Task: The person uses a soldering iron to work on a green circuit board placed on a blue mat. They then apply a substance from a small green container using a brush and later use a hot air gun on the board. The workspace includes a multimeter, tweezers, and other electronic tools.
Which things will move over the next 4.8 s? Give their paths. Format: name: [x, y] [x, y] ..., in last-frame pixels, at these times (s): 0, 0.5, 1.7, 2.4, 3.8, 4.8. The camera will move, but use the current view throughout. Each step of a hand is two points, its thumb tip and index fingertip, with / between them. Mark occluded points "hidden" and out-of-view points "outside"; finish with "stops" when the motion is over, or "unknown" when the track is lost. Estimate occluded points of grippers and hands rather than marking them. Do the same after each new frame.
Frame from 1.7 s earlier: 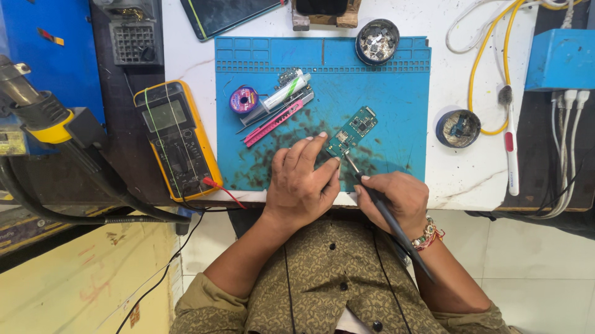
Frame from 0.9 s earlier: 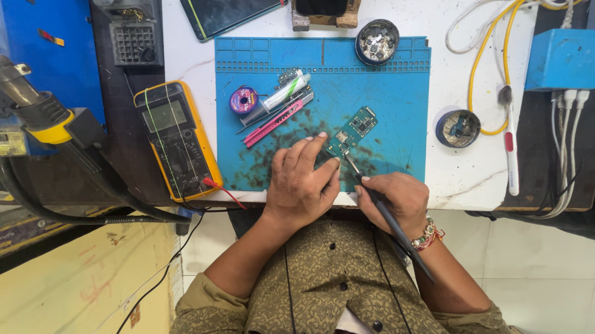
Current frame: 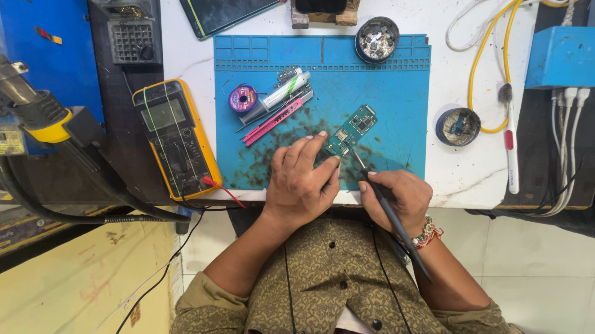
gray soldering iron: [385, 203] [383, 204] [396, 199] [389, 186] [420, 74] [403, 203]
left hand: [336, 171]/[335, 160] [335, 171]/[335, 159] [335, 177]/[334, 161] [343, 184]/[321, 140] [351, 183]/[348, 165] [351, 183]/[351, 162]
right hand: [363, 182]/[374, 175] [363, 184]/[372, 177] [377, 180]/[378, 170] [362, 182]/[391, 147] [392, 54]/[395, 51] [388, 184]/[395, 179]

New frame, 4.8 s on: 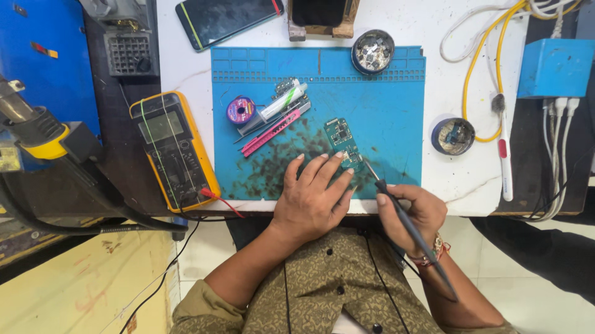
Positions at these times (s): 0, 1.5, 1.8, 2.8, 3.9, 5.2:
gray soldering iron: [400, 212] [391, 211] [391, 211] [389, 213] [396, 206] [380, 217]
left hand: [349, 193]/[348, 171] [349, 192]/[348, 170] [349, 192]/[348, 169] [349, 192]/[348, 171] [350, 186]/[333, 147] [335, 190]/[330, 174]
right hand: [385, 193]/[392, 187] [374, 192]/[383, 187] [373, 192]/[382, 188] [371, 192]/[380, 187] [382, 187]/[393, 180] [359, 200]/[368, 193]

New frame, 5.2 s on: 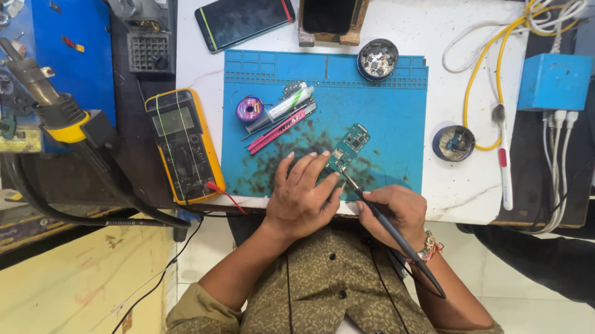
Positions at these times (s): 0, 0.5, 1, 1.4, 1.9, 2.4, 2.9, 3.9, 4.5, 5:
gray soldering iron: [381, 218] [380, 216] [379, 215] [380, 218] [381, 218] [411, 212] [329, 143] hidden [106, 33] [106, 33]
desk tool drawer: hidden hidden hidden hidden hidden hidden hidden hidden [423, 232] [451, 238]
left hand: [338, 191]/[334, 176] [338, 190]/[334, 175] [337, 189]/[334, 175] [338, 189]/[335, 175] [338, 189]/[334, 175] [336, 191]/[333, 175] [332, 235]/[338, 205] [271, 230]/[267, 222] [316, 185]/[312, 172] [322, 179]/[321, 168]
right hand: [361, 202]/[370, 195] [360, 201]/[368, 193] [359, 201]/[368, 192] [360, 203]/[369, 194] [362, 202]/[370, 194] [393, 191]/[402, 193] [299, 141]/[300, 119] [186, 79]/[171, 43] [398, 237]/[417, 223] [408, 261]/[416, 248]

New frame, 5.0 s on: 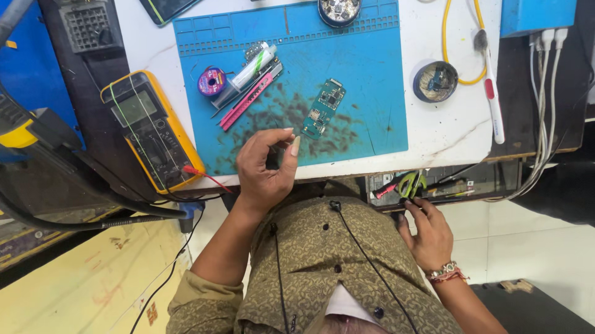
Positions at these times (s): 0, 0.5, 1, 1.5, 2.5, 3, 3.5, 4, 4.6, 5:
desk tool drawer: [442, 186] [441, 181] [441, 181] [441, 181] [441, 181] [441, 181] [420, 182] [433, 171] hidden hidden
left hand: [292, 144]/[288, 132] [297, 145]/[293, 133] [300, 151]/[296, 138] [303, 151]/[299, 137] [302, 152]/[300, 138] [299, 152]/[296, 139] [296, 154]/[291, 145] [295, 157]/[290, 146] [318, 141]/[294, 100] [307, 138]/[308, 106]
right hand: [401, 215]/[408, 201] [407, 186]/[428, 164] [390, 147]/[396, 131] [366, 175]/[369, 156] [460, 130]/[478, 115] [454, 166]/[492, 146] [427, 166]/[450, 139] [422, 168]/[445, 147] [389, 149]/[403, 140] [378, 120]/[388, 104]

